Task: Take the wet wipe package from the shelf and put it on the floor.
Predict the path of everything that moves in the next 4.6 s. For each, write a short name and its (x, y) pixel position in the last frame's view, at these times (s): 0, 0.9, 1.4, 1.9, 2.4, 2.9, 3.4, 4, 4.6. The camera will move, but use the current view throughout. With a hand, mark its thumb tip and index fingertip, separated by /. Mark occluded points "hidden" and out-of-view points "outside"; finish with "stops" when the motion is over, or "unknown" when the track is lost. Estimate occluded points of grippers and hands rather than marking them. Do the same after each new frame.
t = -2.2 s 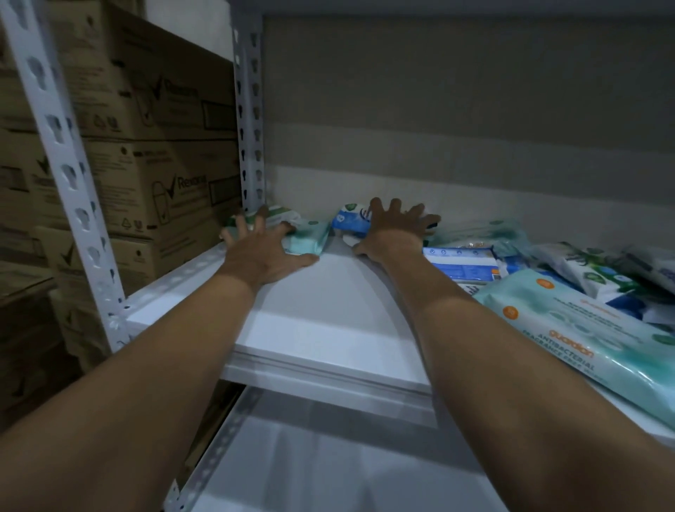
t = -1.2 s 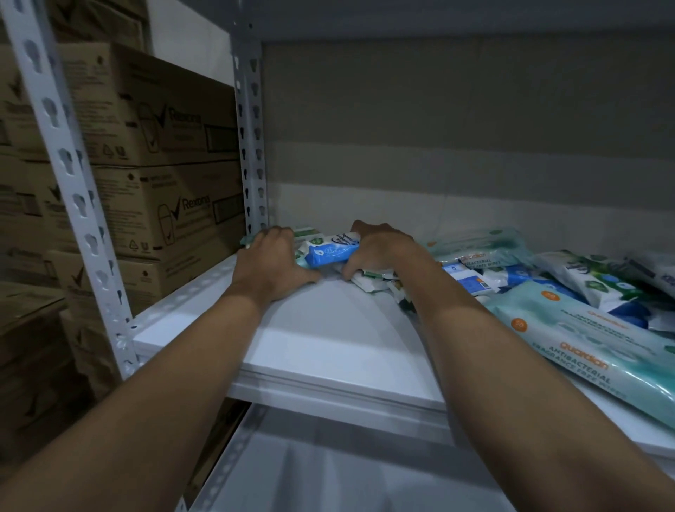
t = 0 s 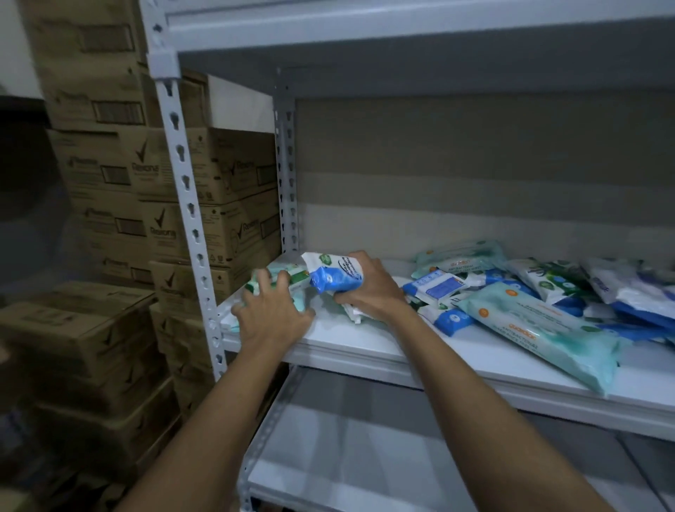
teal wipe pack with small green-white packs: (272, 290) outside outside outside outside outside outside outside hidden
bunch of small blue and green wipe packs: (335, 274) outside outside outside outside outside outside outside hidden
left hand: (313, 308)/(282, 278) outside outside outside outside outside outside outside/(415, 495) (476, 344)/(447, 287)
right hand: (335, 299)/(343, 264) outside outside outside outside outside outside outside (585, 363)/(599, 330)

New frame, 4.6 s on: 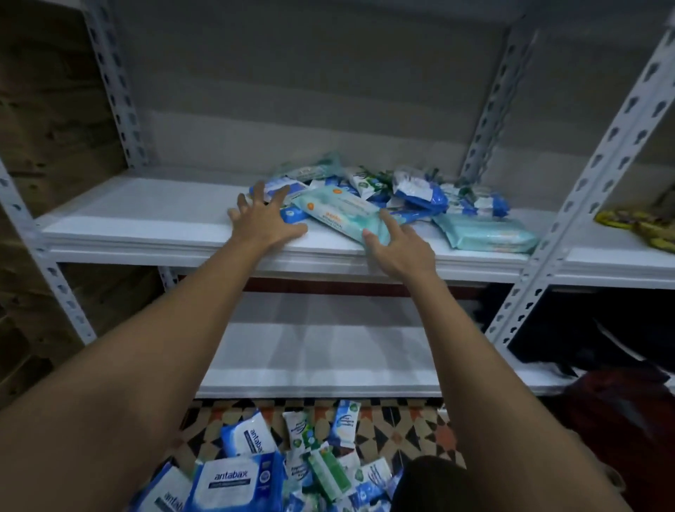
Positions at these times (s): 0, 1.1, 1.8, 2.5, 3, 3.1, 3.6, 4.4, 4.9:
bunch of small blue-white wipe packs: (287, 201) (207, 196) (207, 184) (208, 187) (208, 191) (210, 190) (193, 216) (324, 482) (337, 504)
teal Guardian wipe pack with small packs: (343, 213) (300, 209) (303, 210) (303, 210) (293, 210) (294, 211) (299, 247) (396, 485) (383, 503)
left hand: (304, 230)/(284, 188) (229, 208)/(208, 198) (228, 198)/(191, 184) (225, 208)/(190, 185) (226, 208)/(188, 190) (228, 209)/(193, 190) (220, 245)/(178, 219) (345, 507)/(315, 481) outside/(347, 504)
right hand: (366, 231)/(383, 210) (344, 184)/(358, 175) (343, 183)/(357, 167) (315, 174)/(331, 154) (300, 226)/(309, 179) (299, 227)/(312, 181) (309, 287)/(332, 235) (380, 487)/(420, 486) outside/(402, 510)

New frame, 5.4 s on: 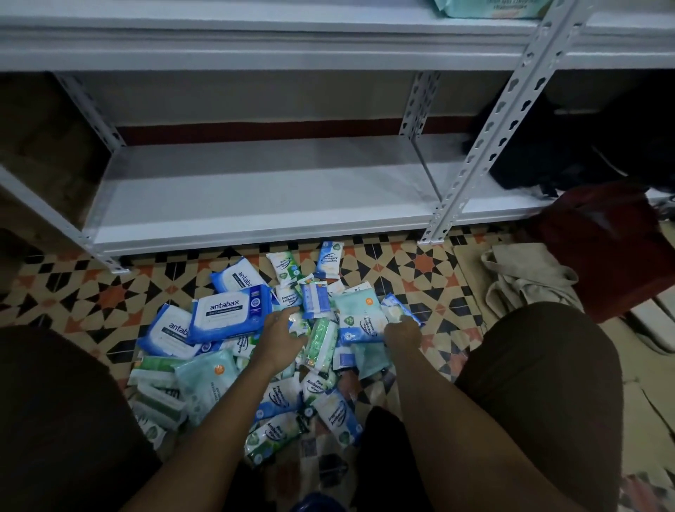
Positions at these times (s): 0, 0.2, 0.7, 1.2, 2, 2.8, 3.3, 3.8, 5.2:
teal wipe pack with a small white pack: (490, 7) (490, 7) (490, 7) (490, 7) (484, 1) (375, 11) (342, 7) (342, 7) outside
left hand: (306, 335)/(298, 309) (303, 334)/(297, 314) (299, 159)/(309, 139) (355, 7)/outside outside outside outside outside outside
right hand: (392, 323)/(401, 319) (393, 306)/(397, 310) (388, 135)/(376, 128) (444, 7)/outside (439, 3)/outside (300, 8)/(330, 2) outside outside outside

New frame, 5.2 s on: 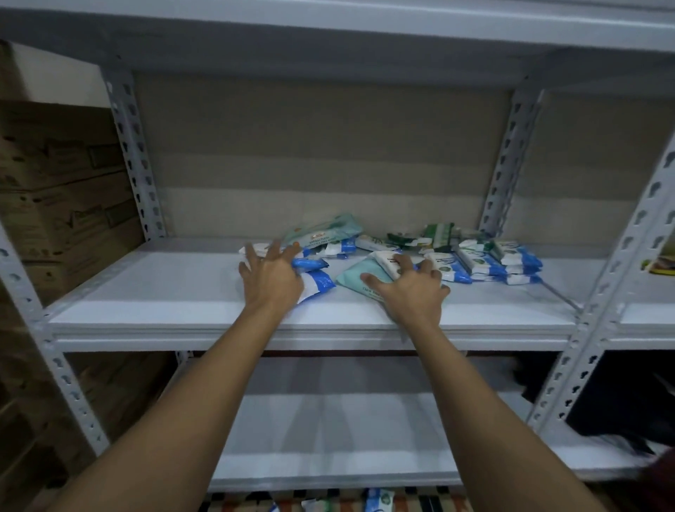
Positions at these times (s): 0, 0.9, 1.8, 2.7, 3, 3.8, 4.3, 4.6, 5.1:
large blue-white wipe pack with small packs: (301, 274) (292, 320) outside outside outside outside stops
teal wipe pack with a small white pack: (380, 274) (383, 315) outside outside outside stops
small blue-white wipe pack: (332, 249) (332, 249) (332, 249) (332, 249) (332, 249) (332, 249) (332, 249) (332, 249) (350, 243)
left hand: (293, 273)/(295, 247) (311, 332)/(301, 289) outside outside outside (361, 333)/(363, 318) (370, 291)/(345, 268) (372, 276)/(338, 244) (356, 253)/(334, 232)
right hand: (366, 274)/(399, 260) (378, 355)/(409, 304) outside outside outside (470, 349)/(466, 334) (433, 290)/(472, 260) (427, 272)/(470, 256) (430, 273)/(459, 257)

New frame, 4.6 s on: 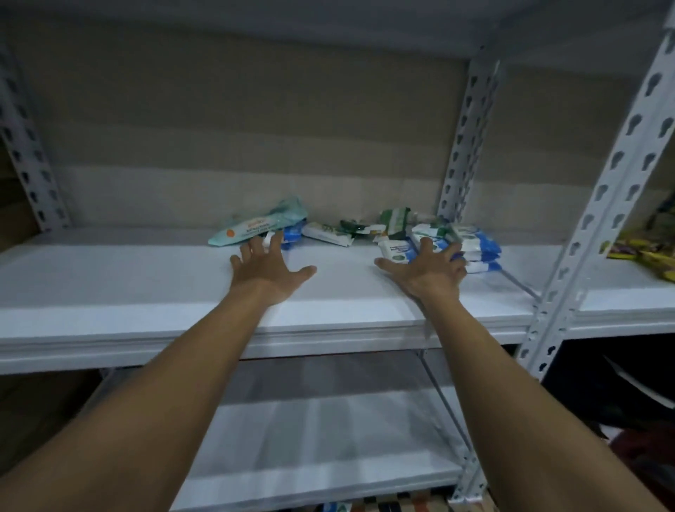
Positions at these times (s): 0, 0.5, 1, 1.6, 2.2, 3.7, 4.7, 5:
small blue-white wipe pack: (285, 236) (294, 230) (289, 252) (268, 270) (237, 316) outside outside hidden
pair of small white-blue wipe packs: (399, 250) (397, 250) (385, 261) (343, 296) (351, 346) outside outside outside
left hand: (315, 266)/(278, 230) (301, 241)/(276, 217) (281, 267)/(273, 253) (262, 281)/(250, 266) (231, 343)/(228, 300) outside outside outside
right hand: (377, 260)/(424, 242) (381, 262)/(413, 243) (372, 281)/(385, 263) (315, 345)/(338, 295) (368, 371)/(363, 354) outside outside outside

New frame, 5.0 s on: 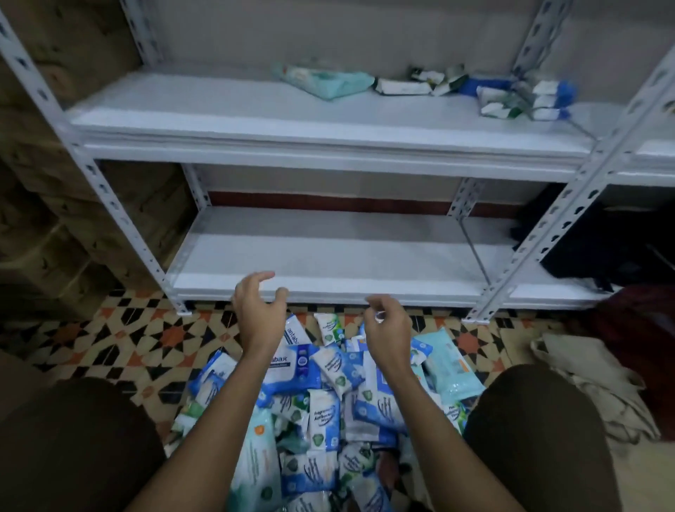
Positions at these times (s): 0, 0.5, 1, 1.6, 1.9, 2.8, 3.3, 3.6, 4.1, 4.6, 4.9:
teal wipe pack with a small green-white pack: (326, 81) (326, 81) (326, 81) (326, 81) (310, 75) (337, 94) (306, 96) (305, 102) (305, 99) (308, 118) (278, 235)
bunch of small green-white wipe packs: (438, 79) (438, 79) (438, 79) (438, 79) (428, 73) (453, 112) (426, 128) (423, 133) (428, 137) (423, 189) (366, 278)
left hand: (280, 289)/(277, 275) (343, 125)/(337, 112) (351, 111)/(346, 91) (378, 92)/(374, 65) (388, 93)/(384, 65) (331, 51)/(319, 53) (342, 116)/(336, 83) (347, 152)/(329, 101) (341, 150)/(338, 88) (297, 149)/(333, 118) (272, 281)/(273, 249)
right hand: (370, 309)/(365, 302) (443, 127)/(447, 119) (422, 118)/(431, 90) (396, 101)/(427, 61) (391, 91)/(411, 65) (483, 69)/(497, 84) (458, 82)/(474, 94) (445, 88)/(470, 117) (451, 96)/(465, 124) (439, 164)/(439, 180) (372, 264)/(376, 277)

